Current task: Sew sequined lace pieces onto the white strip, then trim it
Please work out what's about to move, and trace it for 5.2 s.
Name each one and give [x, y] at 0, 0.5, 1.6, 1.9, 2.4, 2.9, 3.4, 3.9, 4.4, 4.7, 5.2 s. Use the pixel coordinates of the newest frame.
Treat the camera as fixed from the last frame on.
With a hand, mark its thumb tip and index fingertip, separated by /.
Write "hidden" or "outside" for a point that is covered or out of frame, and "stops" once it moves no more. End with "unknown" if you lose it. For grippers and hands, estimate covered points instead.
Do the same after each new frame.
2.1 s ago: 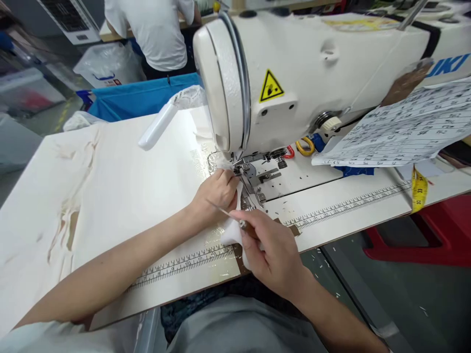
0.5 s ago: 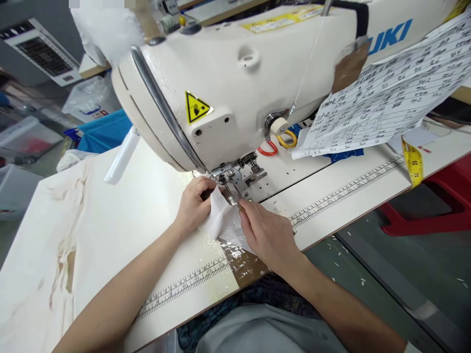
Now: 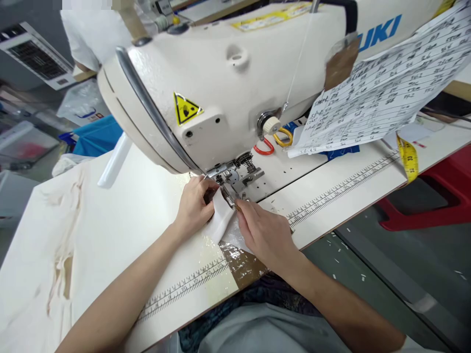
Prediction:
wooden-handled awl: [235, 205] [237, 204] [267, 257] [264, 255] [258, 239] [252, 235] [244, 225] [244, 229] [264, 231] [272, 229] [272, 229]
sheer white fabric piece: [224, 220] [225, 217] [241, 249] [241, 248] [240, 242] [237, 236] [230, 226] [224, 220] [225, 210] [203, 191] [200, 187]
left hand: [220, 190]/[218, 192] [214, 190]/[213, 195] [225, 216]/[233, 197] [224, 216]/[229, 196] [226, 216]/[228, 194] [229, 223]/[231, 201] [224, 212]/[225, 193] [223, 212]/[226, 197] [229, 218]/[231, 199] [229, 222]/[232, 201] [231, 224]/[233, 203]
right hand: [240, 210]/[236, 203] [241, 210]/[236, 202] [275, 260]/[261, 247] [272, 257]/[258, 246] [265, 244]/[254, 233] [259, 239]/[249, 230] [250, 230]/[241, 221] [247, 234]/[237, 224] [266, 239]/[255, 227] [270, 236]/[262, 225] [269, 237]/[262, 225]

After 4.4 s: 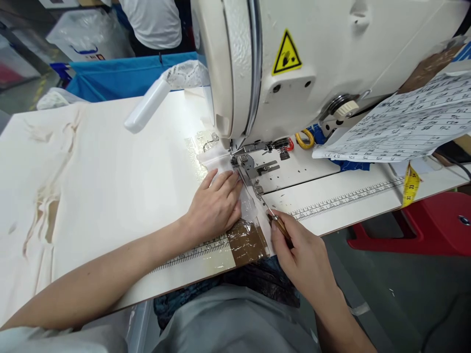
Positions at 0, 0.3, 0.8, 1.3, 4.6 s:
wooden-handled awl: [275, 219] [282, 218] [283, 219] [277, 212] [259, 214]
sheer white fabric piece: [239, 191] [221, 167] [219, 161] [213, 153] [211, 128]
narrow white strip: [265, 227] [266, 229] [266, 229] [266, 230] [251, 232]
left hand: [239, 200]/[244, 183] [239, 203]/[244, 185] [240, 206]/[245, 186] [240, 201]/[242, 180] outside/[27, 255]
right hand: [276, 226]/[266, 213] [280, 224]/[272, 213] [280, 225]/[271, 213] [275, 219]/[273, 200] [240, 232]/[238, 214]

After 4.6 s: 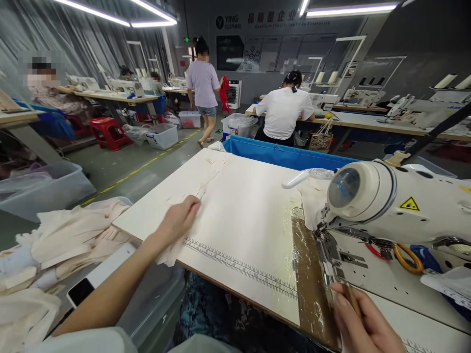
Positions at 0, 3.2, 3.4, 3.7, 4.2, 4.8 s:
wooden-handled awl: [347, 288] hidden hidden hidden outside outside
sheer white fabric piece: [183, 227] [351, 339] [352, 338] [351, 337] [348, 327] [341, 304]
left hand: [198, 206]/[199, 209] [321, 271]/[319, 243] [319, 266]/[319, 241] [323, 269]/[319, 255] [329, 280]/[321, 258] [326, 275]/[322, 256]

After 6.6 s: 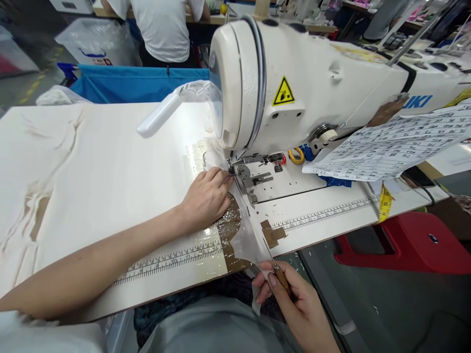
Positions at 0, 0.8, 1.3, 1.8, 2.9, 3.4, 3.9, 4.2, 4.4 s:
wooden-handled awl: [277, 269] [267, 245] [266, 239] [270, 245] [246, 197] stops
sheer white fabric piece: [247, 233] [243, 220] [241, 213] [247, 218] [233, 190] [232, 190] stops
left hand: [229, 192]/[233, 179] [234, 204]/[238, 189] [230, 194]/[234, 185] [228, 178]/[230, 181] [230, 176]/[227, 180] stops
right hand: [269, 273]/[258, 269] [259, 249]/[250, 246] [261, 246]/[246, 236] [261, 252]/[247, 235] [251, 204]/[244, 195] [252, 205]/[245, 196] [249, 203]/[242, 194] stops

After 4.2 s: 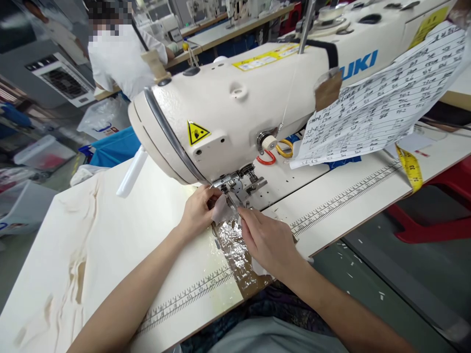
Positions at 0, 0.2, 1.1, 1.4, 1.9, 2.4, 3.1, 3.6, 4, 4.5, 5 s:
wooden-handled awl: [238, 214] [239, 213] [240, 214] [240, 214] [242, 213] [279, 281] [285, 270] [288, 269] [272, 255] [258, 236] [252, 226]
sheer white fabric piece: [224, 210] [223, 209] [226, 210] [224, 210] [231, 216] [253, 247] [267, 262] [264, 270] [257, 265] [249, 256] [243, 249]
left hand: [222, 196]/[222, 199] [222, 196]/[222, 200] [225, 197]/[222, 198] [221, 196]/[219, 200] [223, 201]/[225, 203] [219, 213]/[230, 204] [219, 217]/[230, 203] [219, 215]/[228, 201] [218, 211]/[231, 206] stops
right hand: [244, 220]/[238, 210] [244, 220]/[238, 210] [245, 220]/[238, 209] [245, 220]/[239, 211] [247, 222]/[242, 210] [281, 289]/[267, 282] [278, 278]/[269, 269] [277, 281]/[269, 266] [269, 264]/[259, 251] [258, 248]/[247, 235] [251, 235]/[241, 226]

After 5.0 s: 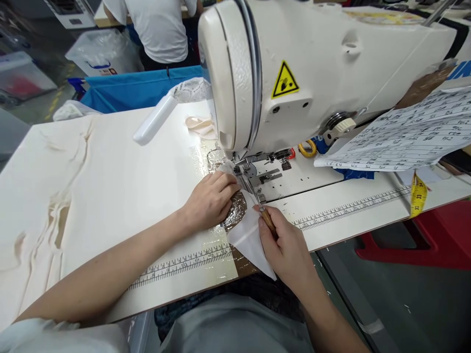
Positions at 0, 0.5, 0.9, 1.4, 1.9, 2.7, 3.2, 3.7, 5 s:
wooden-handled awl: [263, 212] [259, 211] [230, 241] [256, 202] [253, 200] [253, 200] [252, 200] [252, 199] [276, 256]
sheer white fabric piece: [249, 231] [243, 226] [230, 237] [238, 212] [236, 210] [236, 211] [235, 210] [235, 209] [253, 239]
left hand: [231, 193]/[241, 187] [232, 191]/[237, 183] [235, 182]/[234, 186] [235, 177]/[234, 182] [236, 177]/[235, 181] [239, 178]/[234, 181] [237, 177]/[233, 180] [234, 177]/[233, 178] [238, 203]/[246, 187]
right hand: [262, 221]/[251, 210] [259, 220]/[248, 209] [240, 246]/[221, 229] [259, 208]/[254, 197] [257, 206]/[251, 196] [256, 205]/[251, 195] [257, 205]/[250, 196] [255, 204]/[250, 193] [281, 261]/[268, 246]

